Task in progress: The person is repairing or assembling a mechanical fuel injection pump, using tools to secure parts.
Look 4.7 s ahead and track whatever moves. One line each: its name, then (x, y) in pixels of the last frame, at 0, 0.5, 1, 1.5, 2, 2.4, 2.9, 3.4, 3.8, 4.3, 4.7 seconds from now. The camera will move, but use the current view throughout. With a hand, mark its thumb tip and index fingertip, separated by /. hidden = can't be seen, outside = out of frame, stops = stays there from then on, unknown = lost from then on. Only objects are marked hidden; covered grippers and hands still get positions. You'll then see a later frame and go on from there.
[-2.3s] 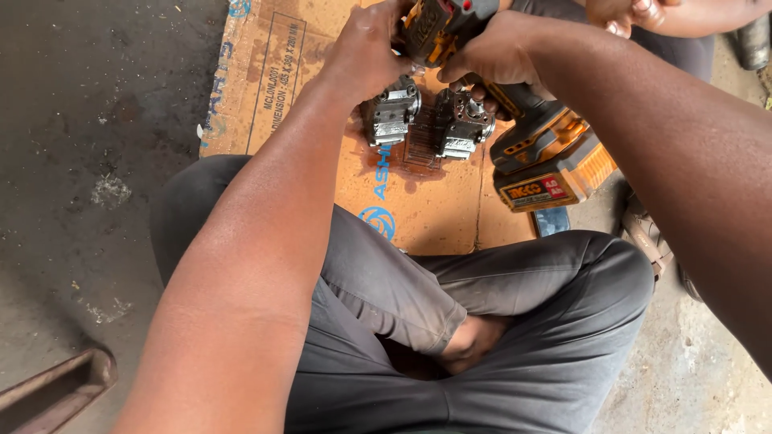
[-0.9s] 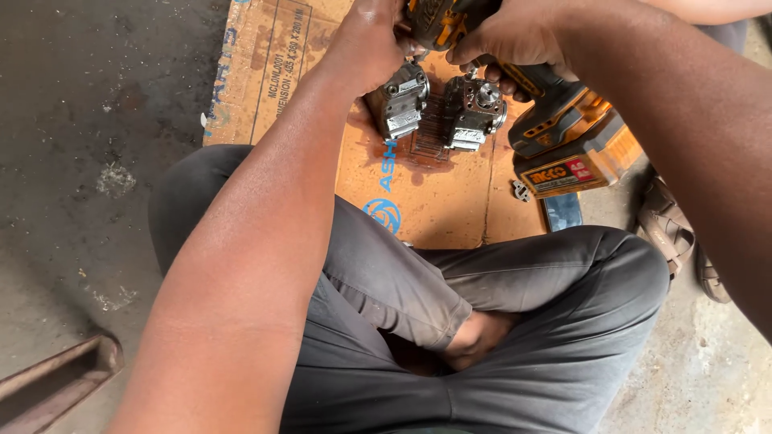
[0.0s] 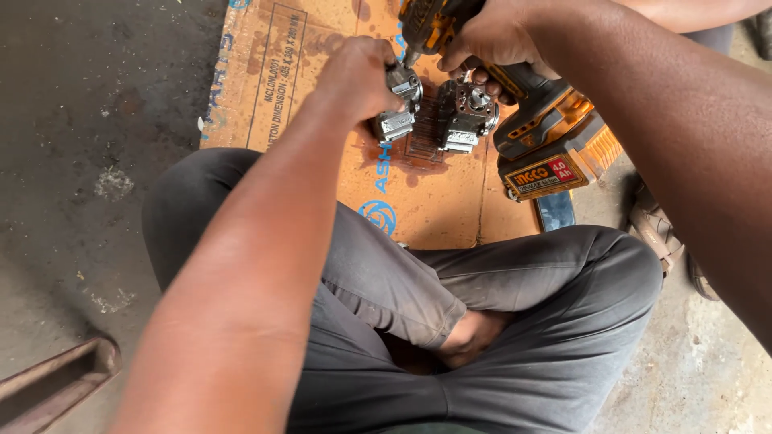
orange and black cordless impact wrench: (507, 78) (517, 79) (516, 78) (512, 58) (505, 57) (491, 69) (488, 61) (484, 64) (482, 62) (486, 57) (499, 74)
steel socket bit: (410, 57) (415, 53) (416, 47) hidden hidden hidden hidden hidden (380, 60) (382, 56) hidden
left hand: (401, 106)/(391, 64) (402, 105)/(394, 62) (394, 80)/(394, 37) (417, 56)/outside (412, 55)/outside (397, 66)/outside (396, 65)/outside (401, 100)/(362, 45) (400, 99)/(372, 53) (399, 98)/(362, 39) (400, 64)/(387, 4)
right hand: (444, 69)/(462, 73) (451, 67)/(467, 73) (452, 70)/(463, 68) (452, 65)/(475, 65) (445, 58)/(459, 54) (428, 72)/(439, 75) (427, 66)/(442, 57) (424, 71)/(437, 67) (424, 71)/(436, 61) (425, 62)/(440, 57) (432, 77)/(446, 76)

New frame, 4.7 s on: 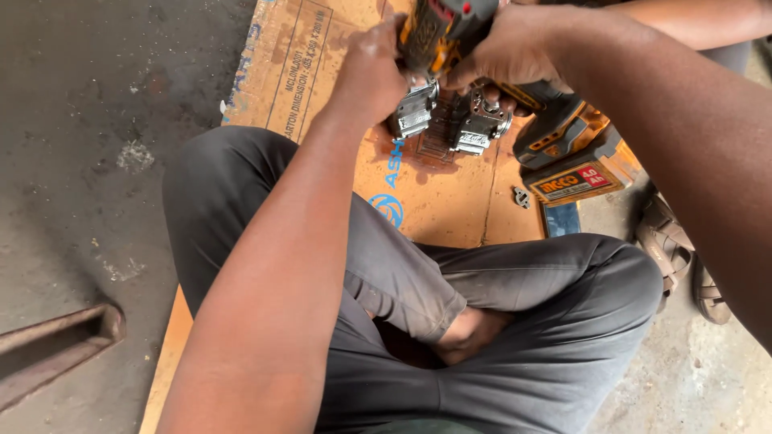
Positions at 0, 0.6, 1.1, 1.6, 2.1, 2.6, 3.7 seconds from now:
orange and black cordless impact wrench: (513, 92) (507, 100) (506, 103) (512, 97) (515, 100) (520, 90) (526, 72)
left hand: (418, 77)/(410, 19) (415, 77)/(407, 24) (421, 79)/(410, 29) (404, 111)/(399, 46) (412, 109)/(406, 59) (421, 96)/(412, 36) (440, 52)/(430, 1)
right hand: (448, 90)/(462, 90) (446, 98)/(460, 98) (443, 99)/(461, 101) (444, 97)/(463, 103) (450, 96)/(470, 100) (454, 88)/(468, 92) (475, 67)/(481, 65)

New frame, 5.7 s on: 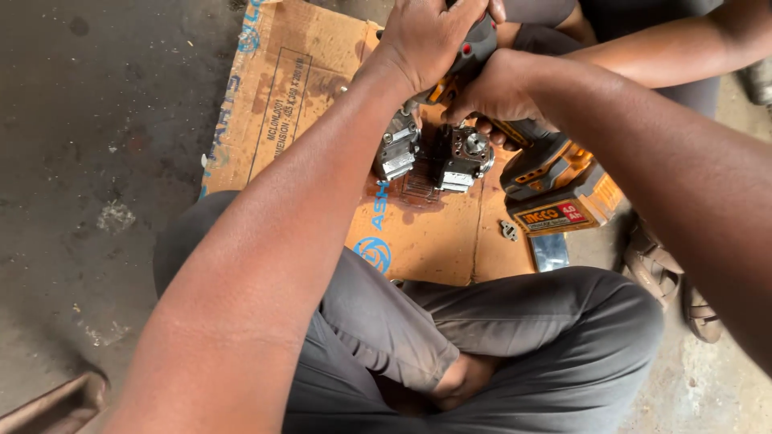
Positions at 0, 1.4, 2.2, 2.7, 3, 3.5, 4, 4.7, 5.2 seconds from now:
orange and black cordless impact wrench: (513, 130) (581, 145) (678, 254) (682, 251) (701, 256) (716, 251) (659, 247) stops
steel socket bit: hidden hidden (745, 192) (730, 187) (737, 193) (663, 202) (558, 216) (458, 59) hidden
left hand: outside/(492, 14) (646, 12)/outside (386, 131)/(393, 117) (491, 145)/(515, 125) (736, 183)/(699, 188) (712, 152)/(736, 179) (565, 204)/(564, 202) (444, 28)/(433, 52) (379, 35)/(369, 9)
right hand: (448, 123)/(469, 124) (534, 136)/(540, 126) (682, 248)/(694, 240) (744, 256)/(727, 250) (691, 245)/(766, 233) (690, 257)/(771, 239) (731, 220)/(757, 195) (454, 76)/(472, 60) (511, 56)/(507, 55)

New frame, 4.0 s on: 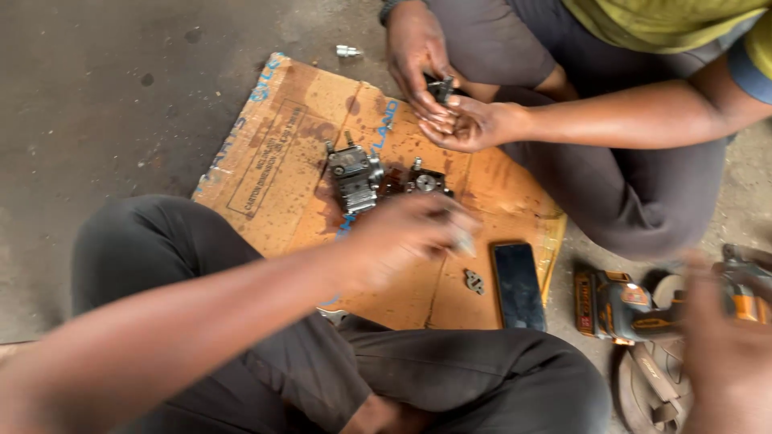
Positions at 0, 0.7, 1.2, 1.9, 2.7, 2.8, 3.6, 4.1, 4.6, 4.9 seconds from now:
steel socket bit: (462, 240) (383, 93) hidden hidden (374, 133) (367, 133) (360, 132) (361, 131) (364, 129) (366, 128)
left hand: (464, 227)/(474, 228) (363, 66)/(369, 89) (321, 74)/(316, 54) (332, 161)/(345, 155) (328, 137)/(359, 116) (330, 137)/(359, 115) (341, 136)/(363, 114) stops
right hand: (660, 265)/(699, 241) (381, 107)/(395, 94) (436, 92)/(438, 92) (372, 132)/(365, 120) (374, 144)/(378, 121) (368, 142)/(370, 119) (347, 148)/(350, 125) (353, 139)/(355, 122) (363, 139)/(359, 116) (366, 136)/(363, 112)

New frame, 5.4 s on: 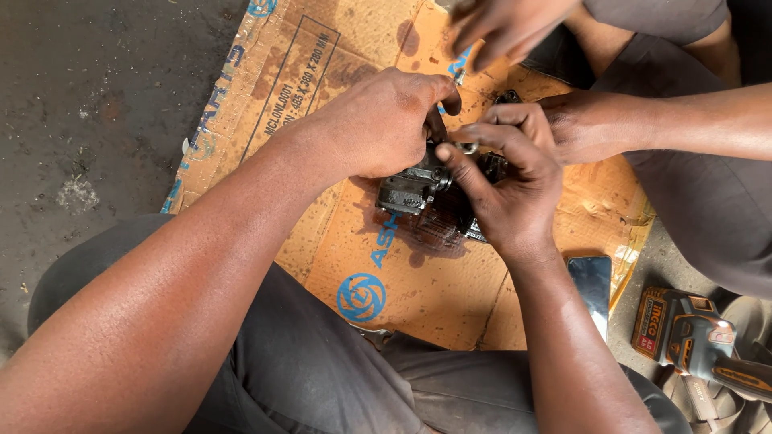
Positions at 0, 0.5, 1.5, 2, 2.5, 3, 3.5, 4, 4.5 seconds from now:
steel socket bit: (463, 147) (461, 143) (466, 144) (464, 140) (468, 144) (467, 139) (457, 160) (441, 158) (427, 172)
left hand: (414, 136)/(451, 97) (417, 137)/(453, 99) (372, 155)/(411, 127) (413, 175)/(424, 134) (407, 175)/(427, 129) (431, 168)/(447, 127) (409, 129)/(435, 121) (398, 125)/(430, 121) (391, 145)/(417, 119)
right hand: (436, 159)/(451, 138) (444, 157)/(462, 121) (455, 158)/(461, 133) (460, 156)/(460, 126) (458, 159)/(472, 134) (461, 152)/(474, 123) (451, 177)/(458, 148) (441, 181)/(432, 141) (425, 191)/(416, 160)

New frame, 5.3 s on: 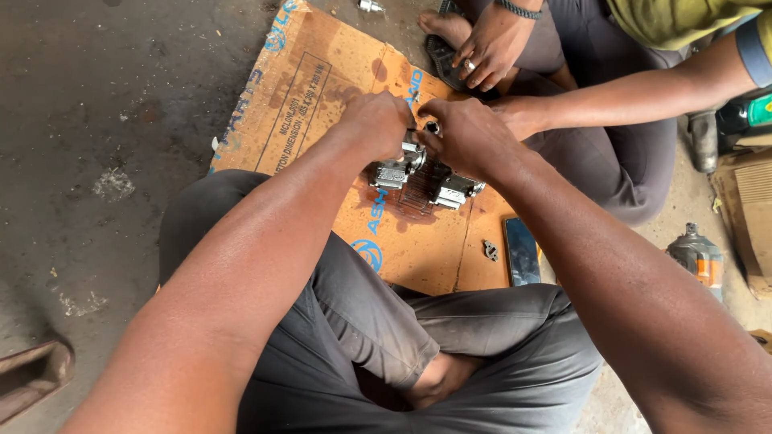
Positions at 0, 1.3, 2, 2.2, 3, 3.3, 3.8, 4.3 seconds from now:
steel socket bit: (429, 129) (478, 239) (455, 248) (457, 248) (460, 242) (461, 243) (461, 239) (461, 236)
square metal pump cover with bolts: hidden (427, 124) (364, 79) (346, 103) (339, 114) (339, 114) hidden hidden
small round metal plunger with spring: hidden hidden (403, 136) (403, 136) (402, 133) (401, 130) (414, 100) (402, 99)
left hand: (394, 151)/(399, 128) (415, 151)/(425, 114) (352, 94)/(357, 66) (324, 104)/(336, 92) (411, 150)/(425, 129) (410, 148)/(423, 132) (429, 121)/(443, 95) (420, 114)/(428, 87)
right hand: (417, 143)/(420, 129) (468, 237)/(473, 231) (454, 254)/(452, 244) (452, 256)/(454, 244) (453, 251)/(457, 236) (454, 251)/(458, 235) (454, 247)/(459, 232) (420, 142)/(427, 124)

